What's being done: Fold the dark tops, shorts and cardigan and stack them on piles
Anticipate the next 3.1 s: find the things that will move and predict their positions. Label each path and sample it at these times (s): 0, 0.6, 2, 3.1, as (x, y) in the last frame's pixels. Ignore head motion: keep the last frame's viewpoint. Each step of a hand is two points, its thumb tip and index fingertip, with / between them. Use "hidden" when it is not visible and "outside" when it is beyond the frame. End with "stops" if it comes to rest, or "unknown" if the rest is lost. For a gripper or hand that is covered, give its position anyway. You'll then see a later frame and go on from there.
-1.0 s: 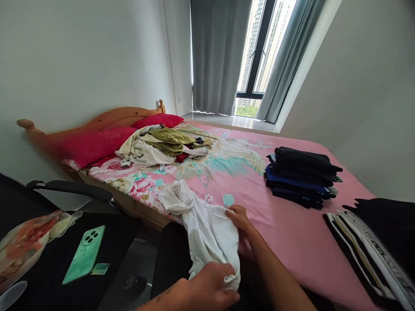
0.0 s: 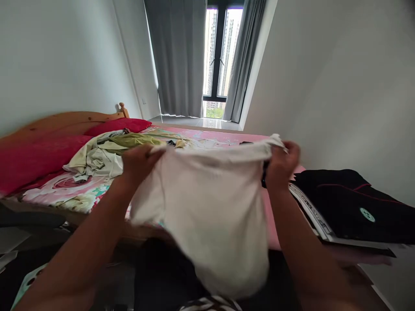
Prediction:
white printed T-shirt: (211, 207) (214, 203) (212, 194) (209, 209)
left hand: (159, 150)/(154, 150) (186, 246)/(196, 237) (182, 201)/(180, 205) (158, 236)/(166, 229)
right hand: (278, 147)/(280, 142) (251, 241)/(245, 229) (252, 197)/(250, 200) (252, 257)/(248, 244)

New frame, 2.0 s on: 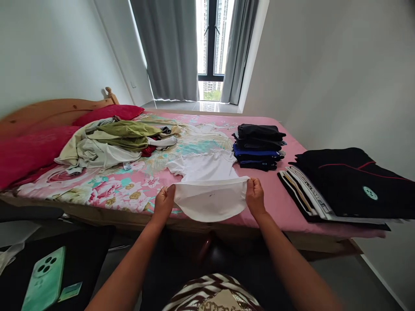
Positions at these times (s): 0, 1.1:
white printed T-shirt: (207, 180) (206, 194)
left hand: (177, 188)/(175, 192) (156, 223)/(164, 215)
right hand: (250, 180)/(247, 183) (250, 236)/(245, 225)

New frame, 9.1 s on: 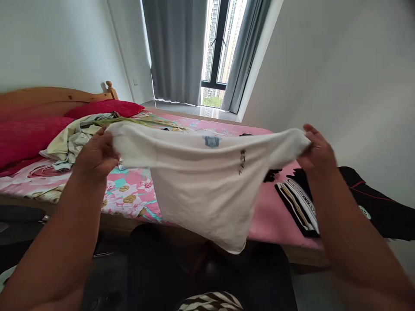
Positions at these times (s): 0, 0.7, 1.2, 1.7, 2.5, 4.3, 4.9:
white printed T-shirt: (204, 177) (208, 200) (213, 198) (217, 202) (207, 219) hidden (202, 152)
left hand: (114, 134)/(113, 130) (183, 243)/(187, 242) (217, 244)/(220, 233) (167, 209)/(168, 203) (148, 248)/(148, 240) unknown
right hand: (305, 134)/(306, 128) (246, 246)/(240, 235) (247, 245)/(249, 247) (267, 245)/(273, 249) (260, 273)/(268, 281) unknown

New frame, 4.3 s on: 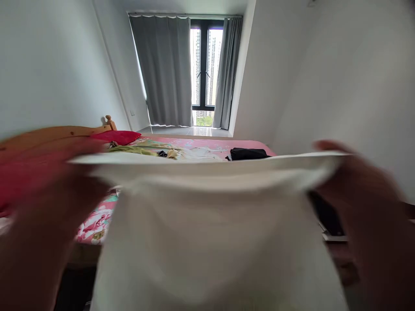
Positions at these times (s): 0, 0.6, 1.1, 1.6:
white printed T-shirt: hidden (194, 170) (184, 218) (186, 215)

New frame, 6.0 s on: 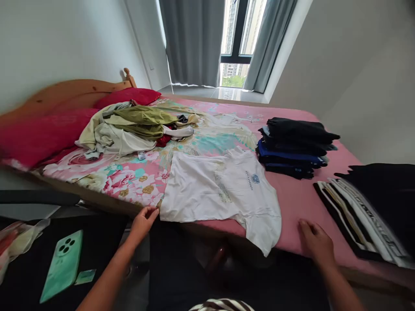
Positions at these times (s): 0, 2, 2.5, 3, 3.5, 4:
white printed T-shirt: (220, 190) (250, 110) (227, 180) (227, 195) (215, 193) (210, 191)
left hand: (163, 209)/(159, 208) (106, 80)/(119, 78) (168, 185)/(163, 186) (161, 200)/(157, 198) (151, 182)/(146, 177) (151, 182)/(146, 177)

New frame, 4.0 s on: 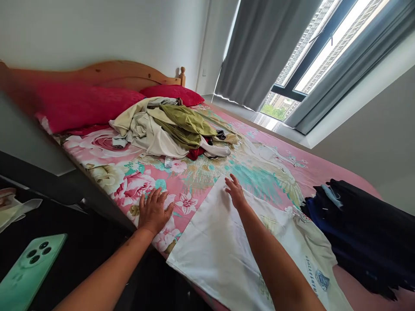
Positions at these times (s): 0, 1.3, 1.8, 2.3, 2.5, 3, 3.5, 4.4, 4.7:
white printed T-shirt: (243, 252) (246, 242) (261, 247) (275, 268) (273, 268) (272, 269) (278, 273) stops
right hand: (229, 181)/(229, 176) outside outside outside outside outside outside (337, 295)/(347, 284) (335, 294)/(345, 282)

